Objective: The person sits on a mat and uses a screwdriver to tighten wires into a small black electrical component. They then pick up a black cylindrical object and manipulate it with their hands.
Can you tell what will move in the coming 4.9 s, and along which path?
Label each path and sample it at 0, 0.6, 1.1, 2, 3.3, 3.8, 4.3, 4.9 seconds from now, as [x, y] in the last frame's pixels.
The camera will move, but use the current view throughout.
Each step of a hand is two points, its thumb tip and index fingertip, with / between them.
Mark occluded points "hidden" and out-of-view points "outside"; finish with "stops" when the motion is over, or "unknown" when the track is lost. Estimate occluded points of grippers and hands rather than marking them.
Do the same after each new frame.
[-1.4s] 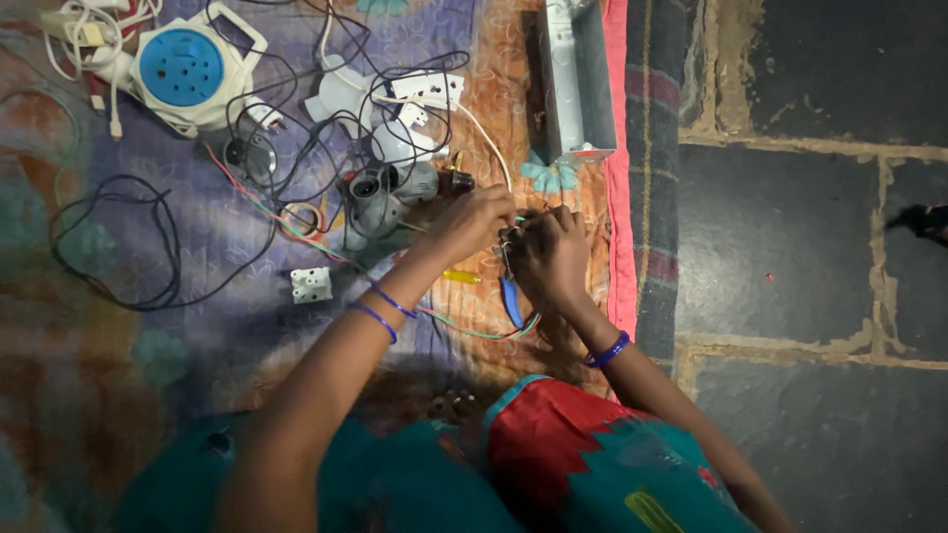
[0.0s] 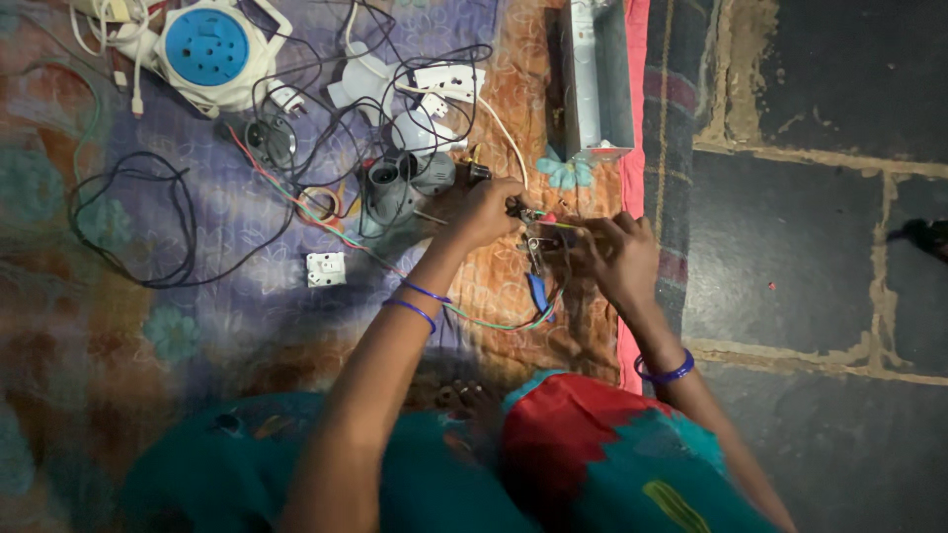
yellow screwdriver: [570, 225] [567, 223] [589, 220] [578, 227] [579, 231] [577, 230] [574, 228] [552, 231]
left hand: [519, 223]/[524, 205] [537, 223]/[534, 214] [513, 220]/[499, 208] [529, 226]/[527, 200] stops
right hand: [581, 233]/[585, 224] [574, 237]/[575, 218] [597, 233]/[600, 218] [579, 241]/[588, 222] [573, 237]/[582, 227] [572, 237]/[580, 227] [570, 235]/[578, 223] [552, 241]/[559, 226]

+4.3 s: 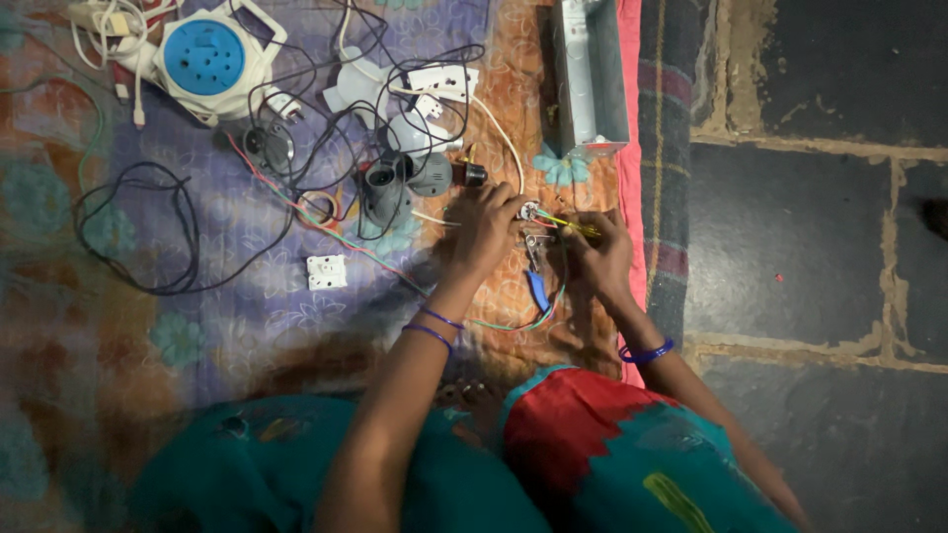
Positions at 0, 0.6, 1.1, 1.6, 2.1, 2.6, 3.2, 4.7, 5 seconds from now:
yellow screwdriver: [570, 225] [549, 228] [570, 226] [568, 222] [565, 219] [576, 217] [576, 204] [558, 212] [557, 212]
right hand: [567, 232]/[575, 220] [549, 239]/[555, 224] [567, 235]/[578, 223] [567, 232]/[576, 215] [572, 240]/[572, 213] [575, 227]/[580, 216] [557, 219]/[562, 206] [542, 224]/[550, 216] [541, 223]/[548, 213]

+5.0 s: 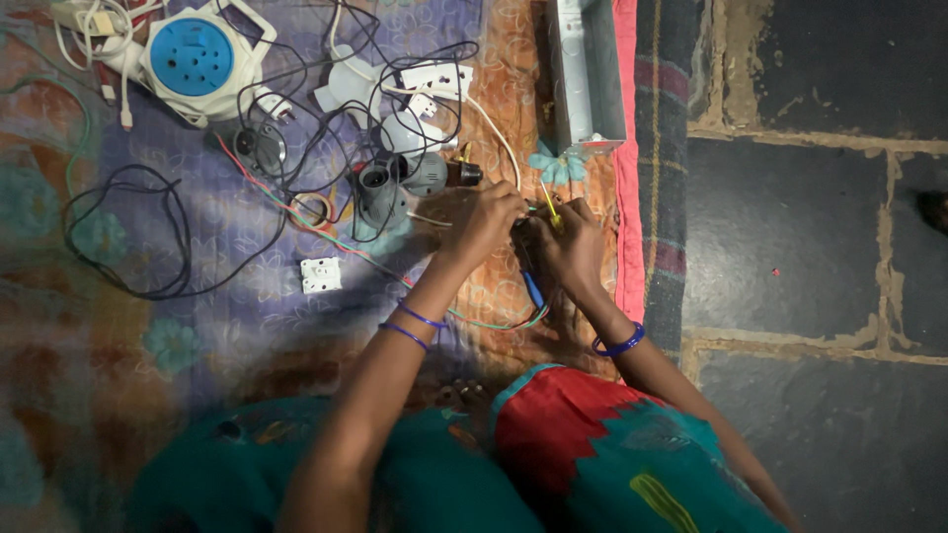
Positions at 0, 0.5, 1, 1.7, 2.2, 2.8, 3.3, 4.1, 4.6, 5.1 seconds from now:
left hand: [516, 212]/[521, 210] [511, 206]/[521, 204] [515, 208]/[522, 203] [518, 203]/[523, 200] [508, 209]/[517, 205] [509, 203]/[522, 191] [509, 218]/[519, 211] [515, 228]/[514, 209] [517, 228]/[530, 207] [521, 225]/[524, 203]
right hand: [535, 221]/[543, 211] [535, 220]/[542, 208] [536, 224]/[542, 216] [533, 221]/[542, 211] [540, 228]/[542, 214] [537, 226]/[539, 217] [537, 229]/[541, 216] [544, 231]/[545, 210] [543, 243]/[547, 218] [541, 225]/[548, 217]

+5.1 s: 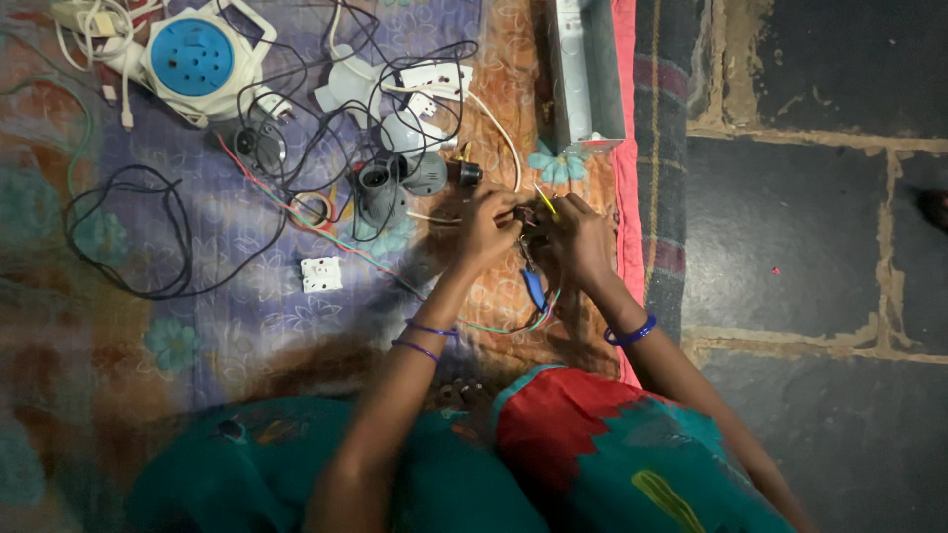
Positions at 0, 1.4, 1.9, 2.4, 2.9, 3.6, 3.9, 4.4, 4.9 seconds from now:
yellow screwdriver: [548, 204] [544, 209] [543, 208] [538, 207] [537, 207] [535, 207] [541, 206] [545, 206] [539, 225]
right hand: [541, 220]/[548, 213] [534, 228]/[542, 210] [529, 224]/[544, 220] [527, 221]/[545, 224] [527, 224]/[544, 222] [528, 226]/[541, 220] [524, 222]/[543, 218] [524, 224]/[535, 209] [538, 240]/[535, 213]

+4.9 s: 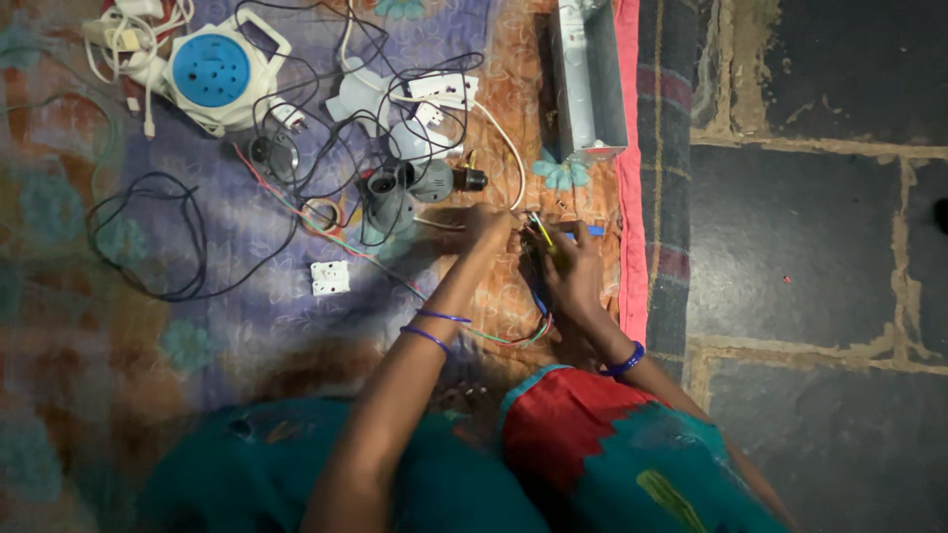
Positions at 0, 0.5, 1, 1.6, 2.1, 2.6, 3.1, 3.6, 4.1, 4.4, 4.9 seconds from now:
yellow screwdriver: [545, 235] [601, 213] [570, 183] [564, 195] [562, 199] [555, 208] [571, 203] [562, 200] [562, 201] [563, 203] [571, 232]
left hand: [523, 216]/[522, 222] [526, 218]/[520, 212] [531, 218]/[529, 210] [538, 220]/[534, 212] [541, 223]/[539, 214] [536, 219]/[533, 212] [537, 218]/[535, 205] [539, 218]/[538, 208] [538, 218]/[537, 211] [540, 221]/[536, 208] [537, 214]/[531, 206]
right hand: [545, 250]/[542, 224] [582, 225]/[593, 228] [564, 200]/[574, 198] [552, 217]/[554, 207] [547, 219]/[553, 209] [547, 224]/[548, 212] [550, 215]/[550, 205] [546, 220]/[552, 206] [551, 219]/[562, 207] [551, 224]/[558, 216] [586, 255]/[571, 222]

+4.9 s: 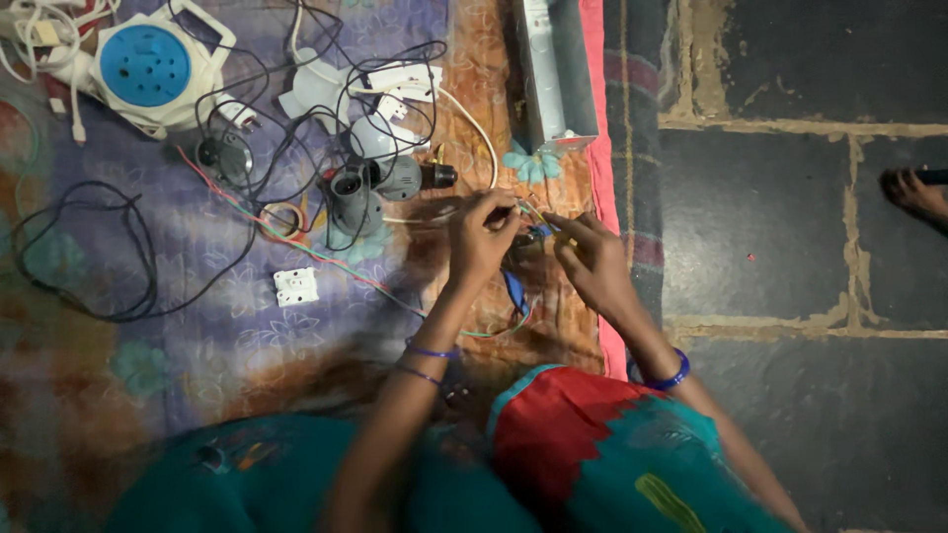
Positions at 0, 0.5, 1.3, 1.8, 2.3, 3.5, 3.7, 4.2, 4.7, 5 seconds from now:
small black electrical component: [508, 212] [511, 192] [514, 190] [512, 191] [510, 196] [510, 194] [508, 193] [515, 191] stops
left hand: [515, 209]/[509, 201] [513, 204]/[510, 195] [516, 203]/[513, 196] [512, 209]/[511, 201] [517, 206]/[511, 177] [520, 205]/[512, 176] [518, 203]/[510, 176] [520, 205]/[515, 179] [519, 202]/[525, 189] [519, 204]/[527, 190]
right hand: [567, 249]/[551, 217] [563, 244]/[543, 213] [570, 238]/[550, 224] [567, 241]/[550, 223] [562, 242]/[551, 219] [556, 246]/[558, 230] [561, 241]/[561, 224] [563, 236]/[563, 225] stops

